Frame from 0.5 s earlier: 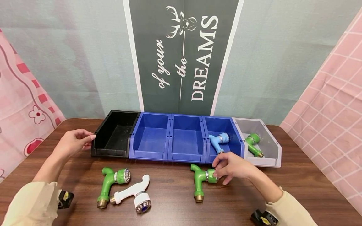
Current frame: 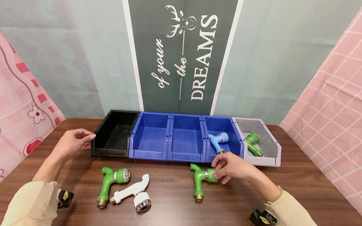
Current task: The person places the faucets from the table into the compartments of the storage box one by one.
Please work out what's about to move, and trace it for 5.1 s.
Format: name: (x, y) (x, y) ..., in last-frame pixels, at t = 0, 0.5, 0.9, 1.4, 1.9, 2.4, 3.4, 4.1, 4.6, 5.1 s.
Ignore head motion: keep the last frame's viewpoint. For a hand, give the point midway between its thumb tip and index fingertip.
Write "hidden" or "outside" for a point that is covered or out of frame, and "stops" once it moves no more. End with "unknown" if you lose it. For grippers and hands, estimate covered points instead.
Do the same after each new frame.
green faucet with chrome cap: (200, 177) (200, 177) (200, 177) (200, 176) (199, 176) (199, 175) (197, 165) (194, 157) (194, 152) (194, 148)
right hand: (217, 175) (216, 174) (216, 174) (215, 171) (214, 169) (214, 167) (211, 157) (209, 148) (208, 143) (208, 139)

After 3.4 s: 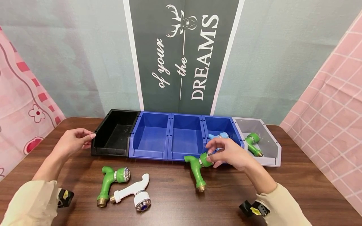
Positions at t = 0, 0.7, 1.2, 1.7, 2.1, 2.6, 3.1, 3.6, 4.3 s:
green faucet with chrome cap: (197, 165) (194, 157) (194, 152) (194, 148) (193, 145) (190, 141) (186, 137) (185, 133) (183, 134)
right hand: (211, 156) (209, 148) (208, 143) (209, 139) (207, 136) (203, 132) (199, 127) (197, 123) (193, 125)

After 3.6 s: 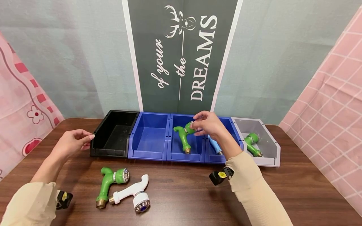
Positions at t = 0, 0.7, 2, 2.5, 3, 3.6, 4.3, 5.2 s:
right hand: (196, 124) (192, 126) (191, 130) (193, 128) (195, 127) (203, 128) (218, 130) (239, 132)

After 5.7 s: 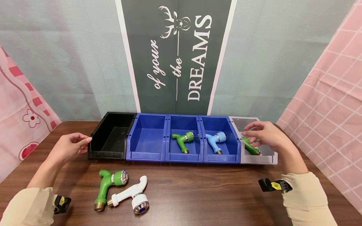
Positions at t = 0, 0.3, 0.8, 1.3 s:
right hand: (248, 133) (260, 134) (275, 137) (278, 142)

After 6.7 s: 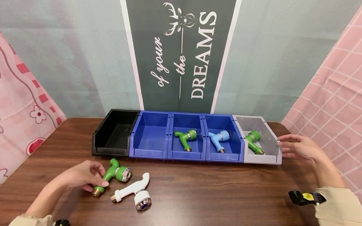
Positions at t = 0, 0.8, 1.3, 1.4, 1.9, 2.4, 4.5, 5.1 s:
green faucet with chrome cap: (110, 174) (110, 175) (107, 174) (106, 173) (102, 169) (101, 156) (113, 131) (116, 129)
left hand: (106, 183) (106, 184) (104, 183) (102, 181) (99, 177) (98, 165) (113, 138) (116, 136)

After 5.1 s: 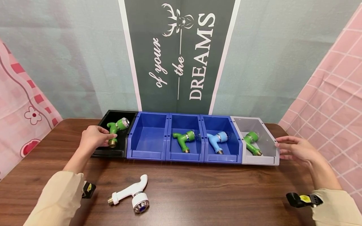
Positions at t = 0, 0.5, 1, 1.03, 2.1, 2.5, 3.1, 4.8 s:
green faucet with chrome cap: (114, 131) (119, 136) stops
left hand: (113, 137) (113, 138) (113, 135) (113, 135) (115, 140) (117, 145) (119, 155) (125, 188)

